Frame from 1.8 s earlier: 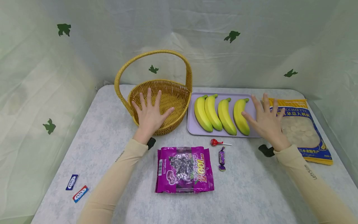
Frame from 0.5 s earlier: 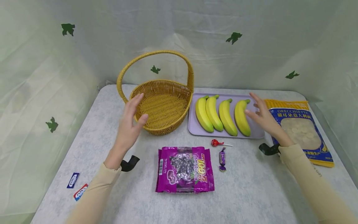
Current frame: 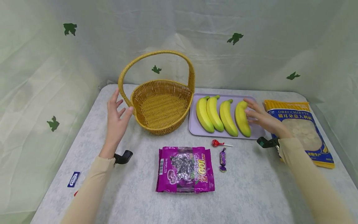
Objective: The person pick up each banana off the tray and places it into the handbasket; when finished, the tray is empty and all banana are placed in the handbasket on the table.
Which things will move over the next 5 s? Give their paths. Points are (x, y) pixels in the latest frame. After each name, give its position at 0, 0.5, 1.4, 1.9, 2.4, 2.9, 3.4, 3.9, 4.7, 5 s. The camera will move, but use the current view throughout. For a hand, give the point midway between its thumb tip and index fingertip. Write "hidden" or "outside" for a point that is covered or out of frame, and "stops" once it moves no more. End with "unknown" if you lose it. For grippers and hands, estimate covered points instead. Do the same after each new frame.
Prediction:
yellow banana: (241, 118) (241, 118) (239, 116) (220, 116) (192, 115) (170, 109) (155, 108) (148, 113) stops
right hand: (240, 105) (235, 108) (232, 110) (212, 111) (183, 112) (161, 106) (146, 105) (140, 112) (144, 112) (153, 106)

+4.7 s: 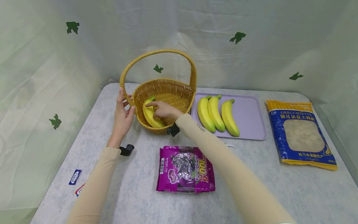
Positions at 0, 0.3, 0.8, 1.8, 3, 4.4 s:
yellow banana: (227, 118) (227, 118) (227, 118) (227, 118) (230, 116) (180, 112)
right hand: (145, 111) (154, 105) (186, 98) (227, 108) (223, 109) (173, 107)

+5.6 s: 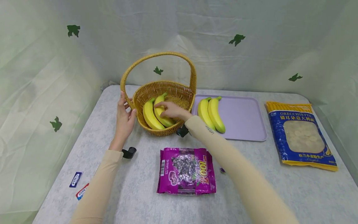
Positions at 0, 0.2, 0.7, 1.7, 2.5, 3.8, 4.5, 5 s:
yellow banana: (214, 114) (214, 114) (214, 114) (214, 114) (214, 114) (215, 115) (208, 114) (194, 114)
right hand: (152, 111) (153, 113) (153, 111) (194, 98) (219, 107) (207, 109) (200, 108) (186, 109)

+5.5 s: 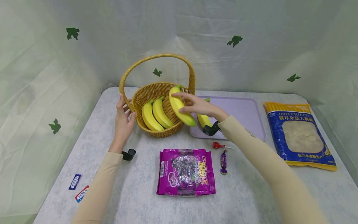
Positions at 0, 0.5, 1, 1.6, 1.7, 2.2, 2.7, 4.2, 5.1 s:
yellow banana: (178, 108) (171, 103) (167, 104) (168, 108) stops
yellow banana: (204, 118) (204, 118) (204, 118) (204, 118) (204, 118) (204, 118) (204, 118) (202, 116) (193, 114)
right hand: (171, 103) (162, 100) (159, 103) (162, 109) (162, 108) (173, 99) (193, 100) (195, 112) (190, 110)

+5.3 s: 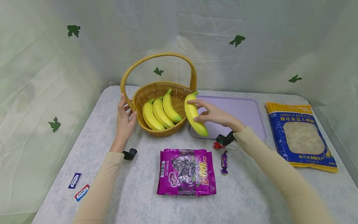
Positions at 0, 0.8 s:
yellow banana: (192, 116) (179, 103)
right hand: (186, 110) (172, 100)

